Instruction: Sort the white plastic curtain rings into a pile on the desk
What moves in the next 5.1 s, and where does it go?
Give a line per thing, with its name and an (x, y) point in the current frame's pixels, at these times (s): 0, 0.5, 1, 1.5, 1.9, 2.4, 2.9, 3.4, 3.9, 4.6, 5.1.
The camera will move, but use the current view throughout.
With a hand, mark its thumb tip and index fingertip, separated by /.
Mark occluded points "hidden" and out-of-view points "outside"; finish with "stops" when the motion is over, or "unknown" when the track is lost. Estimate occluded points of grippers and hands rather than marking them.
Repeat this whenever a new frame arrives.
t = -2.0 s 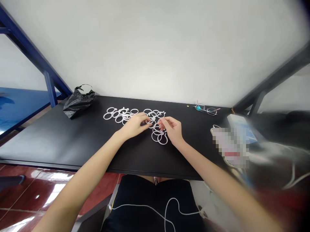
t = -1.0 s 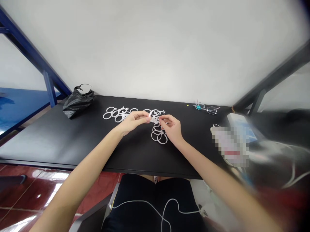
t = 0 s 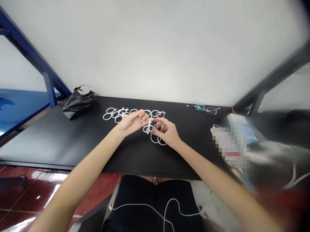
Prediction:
white plastic curtain ring: (145, 117) (140, 114) (140, 114) (145, 117) (146, 116) (147, 118) (150, 120) (150, 122) (149, 123) hidden hidden
white plastic curtain ring: (148, 128) (147, 124) (153, 119) (141, 131) stops
left hand: (143, 109)/(140, 117) (140, 106)/(134, 117) (141, 106)/(135, 116) (145, 109)/(140, 119) (146, 109)/(144, 118) (145, 110)/(147, 117) (149, 113)/(148, 120) (154, 121)/(154, 121) (151, 119)/(150, 126) (133, 111)/(124, 112) (149, 120)/(150, 116)
right hand: (154, 128)/(152, 120) (157, 122)/(158, 121) (160, 117)/(162, 118) (162, 116)/(164, 118) (160, 120)/(162, 118) (156, 124)/(158, 119) (155, 125)/(154, 119) (154, 126)/(154, 125) (154, 126)/(153, 125) (164, 115)/(160, 119) (163, 115)/(159, 120)

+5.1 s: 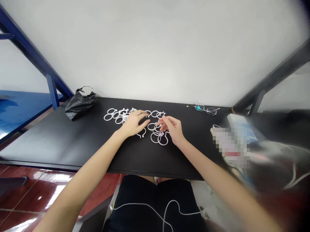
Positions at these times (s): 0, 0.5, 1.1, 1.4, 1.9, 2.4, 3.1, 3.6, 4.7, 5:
white plastic curtain ring: (148, 114) (148, 116) (146, 119) (146, 119) (152, 125) (155, 126) (151, 124) (148, 124) (150, 124) (151, 124)
left hand: (149, 121)/(150, 117) (152, 125)/(153, 121) (145, 124)/(148, 124) (146, 124)/(149, 125) (152, 128)/(151, 125) (158, 136)/(160, 127) (156, 127)/(150, 130) (152, 118)/(147, 128) (156, 121)/(152, 126) (158, 123)/(153, 127)
right hand: (163, 116)/(159, 121) (161, 117)/(159, 122) (161, 117)/(159, 122) (161, 118)/(159, 122) (158, 125)/(154, 124) (158, 124)/(156, 125) (154, 127)/(153, 122) (154, 127)/(152, 124) (154, 127)/(154, 123) (155, 126)/(155, 123)

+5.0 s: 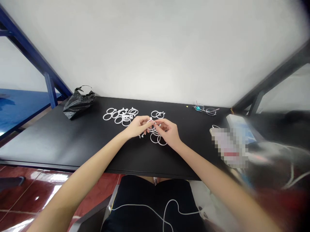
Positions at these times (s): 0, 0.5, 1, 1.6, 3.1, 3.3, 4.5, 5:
white plastic curtain ring: (151, 124) (153, 125) (152, 125) (124, 114) hidden hidden hidden hidden
white plastic curtain ring: (160, 115) (160, 115) (160, 115) (160, 115) (156, 118) (156, 119) (155, 124) (154, 126)
left hand: (157, 123)/(153, 126) (155, 122)/(153, 126) (153, 119)/(152, 121) (128, 110)/(127, 111) (152, 120)/(150, 121) (153, 122)/(151, 123) (155, 130)/(151, 125) (154, 129)/(155, 122)
right hand: (155, 126)/(154, 123) (157, 124)/(156, 125) (155, 126)/(154, 122) (159, 122)/(158, 120) (161, 121)/(160, 119) (160, 120)/(159, 117) (159, 121)/(159, 124) (158, 121)/(158, 124)

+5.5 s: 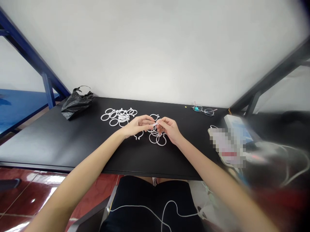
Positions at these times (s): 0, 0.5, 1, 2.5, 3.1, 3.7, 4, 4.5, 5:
white plastic curtain ring: (152, 124) (127, 112) hidden hidden hidden hidden hidden hidden hidden
white plastic curtain ring: (154, 117) (154, 117) (154, 117) (145, 119) (153, 122) stops
left hand: (154, 127)/(155, 122) (135, 113)/(131, 109) (143, 119)/(144, 114) (147, 121)/(146, 124) (153, 121)/(150, 124) (155, 124)/(154, 119) (155, 125)/(157, 122) stops
right hand: (157, 121)/(159, 124) (164, 115)/(163, 118) (162, 116)/(162, 119) (161, 117)/(161, 120) (158, 119)/(157, 120) (158, 120)/(158, 120) (158, 119)/(159, 121) stops

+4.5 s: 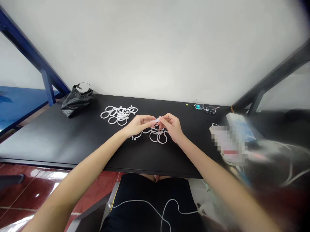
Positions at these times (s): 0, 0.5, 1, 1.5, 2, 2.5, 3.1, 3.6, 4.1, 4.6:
white plastic curtain ring: (136, 133) (136, 133) (136, 133) (136, 133) (137, 134) (144, 131) (146, 126) stops
white plastic curtain ring: (155, 121) (154, 121) (140, 112) (128, 111) hidden hidden hidden hidden hidden hidden
left hand: (155, 123)/(157, 121) (155, 124)/(158, 121) (144, 116)/(142, 108) (130, 113)/(129, 108) (139, 130)/(143, 126) (142, 130)/(143, 126) (147, 125)/(147, 129) (147, 124)/(151, 122) (153, 120)/(151, 122) (152, 118)/(152, 124)
right hand: (159, 118)/(162, 121) (159, 117)/(161, 121) (162, 114)/(162, 117) (161, 115)/(161, 118) (160, 116)/(161, 119) (160, 116)/(161, 119) (151, 128)/(151, 122) (151, 129)/(151, 126) (153, 125)/(155, 124) (153, 125)/(155, 126)

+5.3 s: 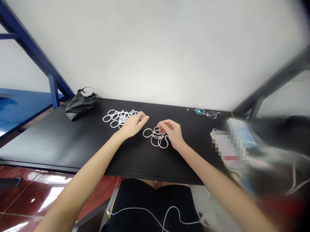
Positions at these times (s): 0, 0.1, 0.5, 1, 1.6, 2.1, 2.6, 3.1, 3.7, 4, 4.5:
white plastic curtain ring: (148, 133) (148, 133) (148, 133) (149, 133) (151, 128) (154, 127) (154, 129) (151, 124) (136, 129) (134, 130) (134, 130)
left hand: (148, 117)/(145, 121) (145, 116)/(141, 117) (138, 116)/(135, 113) (147, 132)/(148, 132) (153, 126)/(152, 128) (157, 133)/(158, 126) (158, 132)/(159, 130) (155, 128)/(153, 125) (146, 123)/(147, 118) (155, 134)/(159, 132) (154, 132)/(155, 133)
right hand: (159, 122)/(160, 125) (160, 122)/(160, 125) (159, 123)/(160, 125) (159, 123)/(160, 125) (156, 129)/(155, 127) (157, 126)/(159, 127) (158, 125)/(160, 128) (158, 124)/(158, 124) (162, 121)/(163, 123) (167, 119)/(168, 120) (166, 120)/(167, 120)

